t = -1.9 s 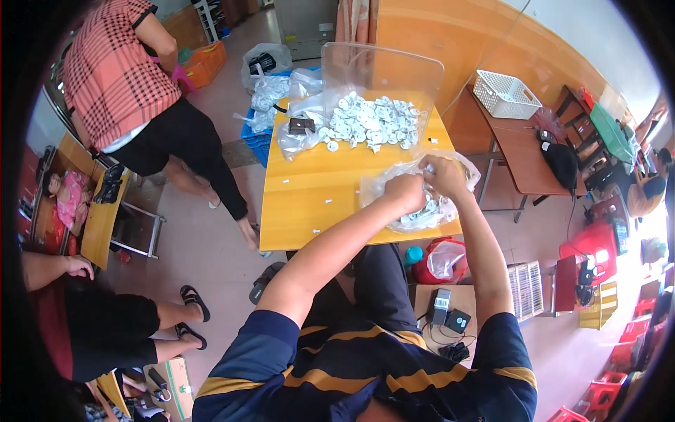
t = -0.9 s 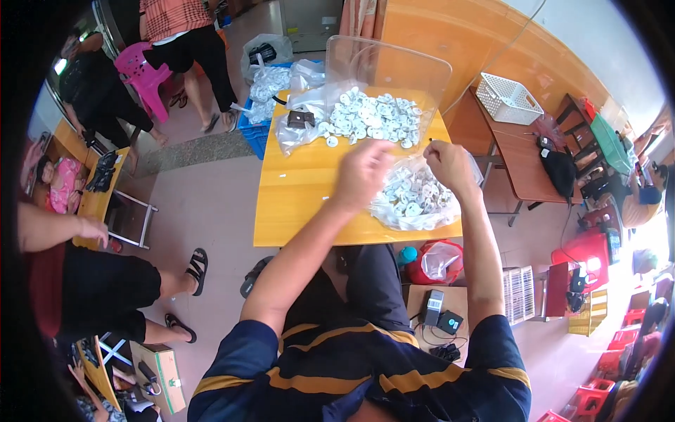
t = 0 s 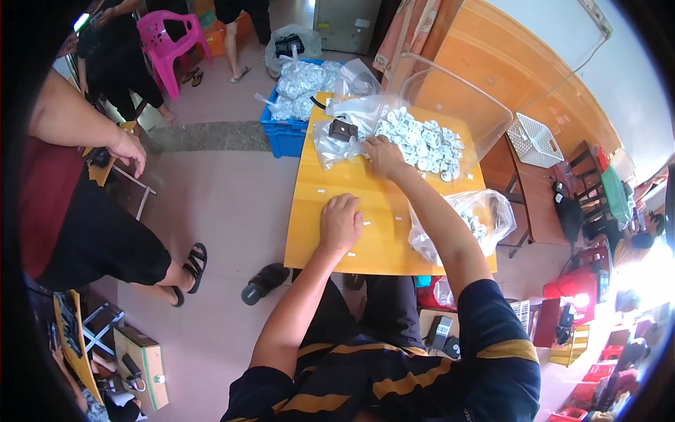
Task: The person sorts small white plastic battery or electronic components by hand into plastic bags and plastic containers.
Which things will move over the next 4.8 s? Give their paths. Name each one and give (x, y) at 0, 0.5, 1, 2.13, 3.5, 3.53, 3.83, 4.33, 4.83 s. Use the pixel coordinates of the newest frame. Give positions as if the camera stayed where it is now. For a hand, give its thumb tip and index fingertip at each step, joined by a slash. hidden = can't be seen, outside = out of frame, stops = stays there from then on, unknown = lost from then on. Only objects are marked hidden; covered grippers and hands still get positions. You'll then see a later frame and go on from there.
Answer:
right hand: (373, 163)/(364, 146) (372, 154)/(364, 141) (366, 158)/(364, 141) (364, 166)/(364, 162) (407, 176)/(397, 165) (409, 177)/(399, 168) (412, 189)/(405, 178) (400, 194)/(396, 179) (384, 195)/(382, 180)

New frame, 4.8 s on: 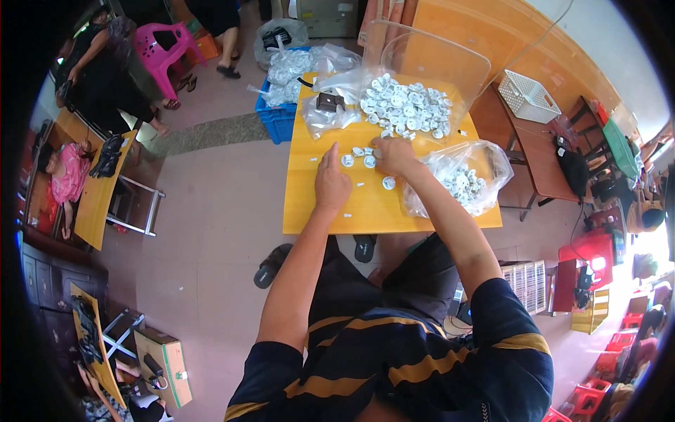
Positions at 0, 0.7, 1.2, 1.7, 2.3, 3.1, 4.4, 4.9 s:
handful of white plastic discs: (367, 159) (350, 169) (350, 169) (350, 169) (350, 169) (350, 169) (370, 164) (364, 169)
right hand: (377, 160)/(374, 146) (358, 170)/(349, 163) (413, 137)/(405, 129) (403, 148)/(395, 131) (403, 149)/(394, 133) (401, 150)/(390, 133) (375, 183)/(381, 166) (382, 175)/(381, 169)

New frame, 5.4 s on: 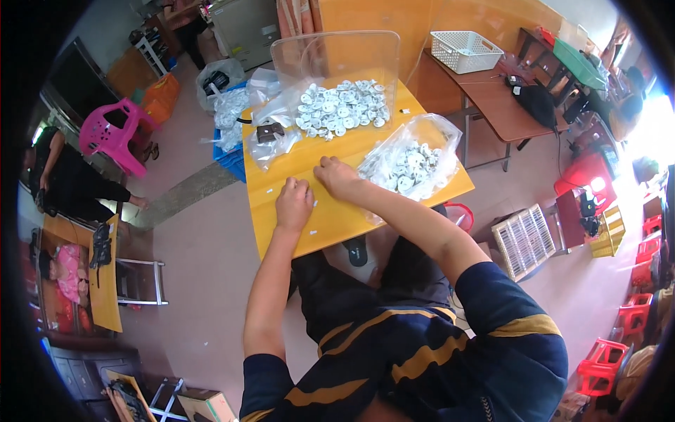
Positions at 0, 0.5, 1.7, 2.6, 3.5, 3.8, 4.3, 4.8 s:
clear plastic bag of white parts: (411, 162) (396, 171) (404, 169) (407, 168) stops
handful of white plastic discs: (313, 190) (322, 160) (346, 193) hidden hidden hidden hidden hidden
handful of white plastic discs: hidden hidden hidden (339, 104) (326, 190) (313, 196) (315, 200) (318, 205)
left hand: (309, 191)/(307, 187) (337, 157)/(333, 152) (349, 198)/(349, 187) (357, 114)/(353, 100) (326, 180)/(320, 162) (279, 196)/(273, 181) (311, 216)/(305, 196) (315, 219)/(306, 190)
right hand: (329, 181)/(321, 174) (395, 125)/(392, 120) (407, 181)/(403, 165) (420, 204)/(418, 192) (346, 231)/(340, 217) (329, 212)/(326, 186) stops

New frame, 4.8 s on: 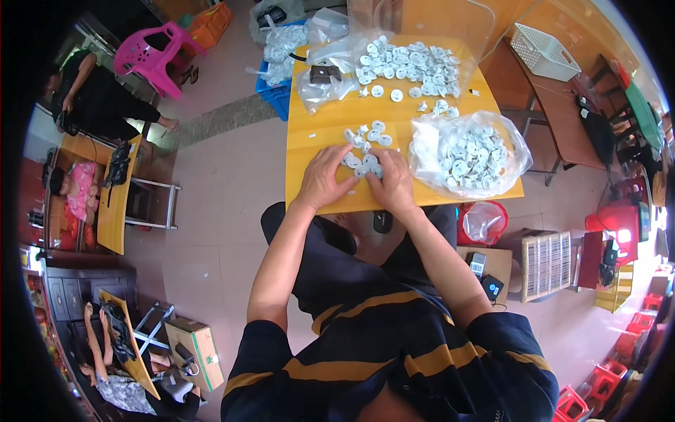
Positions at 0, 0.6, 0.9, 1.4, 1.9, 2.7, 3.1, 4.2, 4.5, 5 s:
handful of white plastic discs: (363, 165) (368, 166) (367, 166) (365, 167) (370, 167) (500, 150) hidden hidden hidden hidden
handful of white plastic discs: (369, 135) (369, 135) (369, 135) (369, 135) (369, 135) (369, 135) (370, 137) (368, 145) (368, 149) (364, 150)
left hand: (355, 178)/(353, 145) (355, 180)/(356, 153) (353, 181)/(355, 152) (360, 178)/(360, 157) (371, 171)/(368, 155) (426, 129)/(433, 114) (366, 156)/(353, 123) (371, 158)/(369, 124) (369, 162)/(370, 131) (363, 162)/(367, 131)
right hand: (371, 174)/(374, 151) (384, 179)/(382, 143) (385, 181)/(380, 144) (369, 174)/(370, 150) (381, 171)/(374, 155) (497, 152)/(498, 134) (389, 192)/(383, 172) (379, 152)/(377, 131) (376, 155)/(374, 136) (370, 155)/(368, 135)

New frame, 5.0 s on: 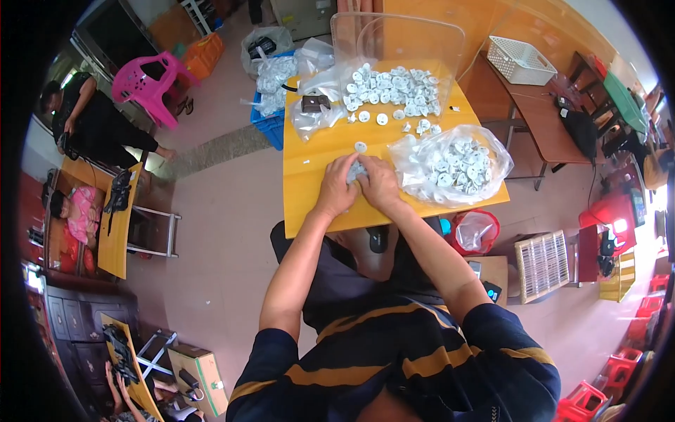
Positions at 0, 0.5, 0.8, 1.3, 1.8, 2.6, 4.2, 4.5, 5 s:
handful of white plastic discs: (355, 171) (353, 173) (352, 179) (391, 148) (476, 161) hidden hidden hidden hidden
handful of white plastic discs: hidden hidden hidden hidden hidden (377, 123) (363, 162) stops
left hand: (355, 183)/(357, 154) (355, 180)/(353, 151) (355, 181)/(353, 158) (392, 149)/(389, 128) (474, 154)/(474, 144) (385, 139)/(380, 113) (340, 154)/(346, 141) (347, 167)/(358, 150) (341, 164)/(349, 148)
right hand: (362, 176)/(358, 157) (360, 175)/(355, 161) (359, 173)/(356, 166) (406, 151)/(404, 135) (479, 166)/(479, 149) (370, 222)/(364, 215) (384, 140)/(385, 137) (367, 153)/(364, 148) (433, 129)/(429, 118)

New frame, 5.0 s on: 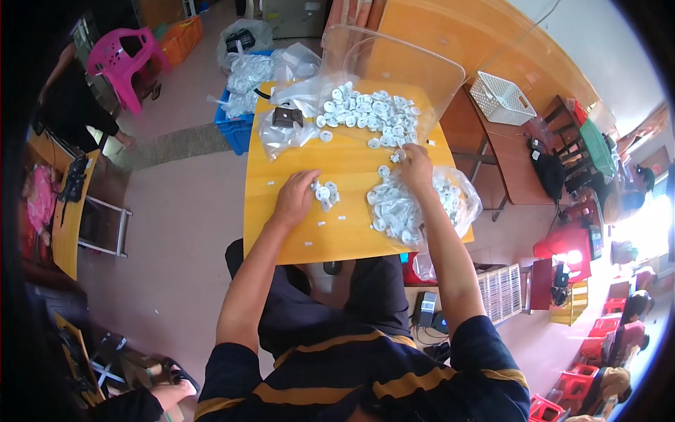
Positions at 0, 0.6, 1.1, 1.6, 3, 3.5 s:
handful of white plastic discs: (326, 194) (326, 194) (326, 194) (326, 194) (353, 196) (361, 189)
left hand: (306, 188)/(317, 172) (307, 189)/(319, 171) (307, 189)/(317, 171) (311, 184)/(320, 169) (356, 208)/(348, 183) (366, 198)/(355, 170)
right hand: (406, 160)/(403, 148) (394, 161)/(385, 148) (392, 153)/(378, 136) (377, 143)/(377, 133) (357, 172)/(358, 164) (357, 169)/(356, 168)

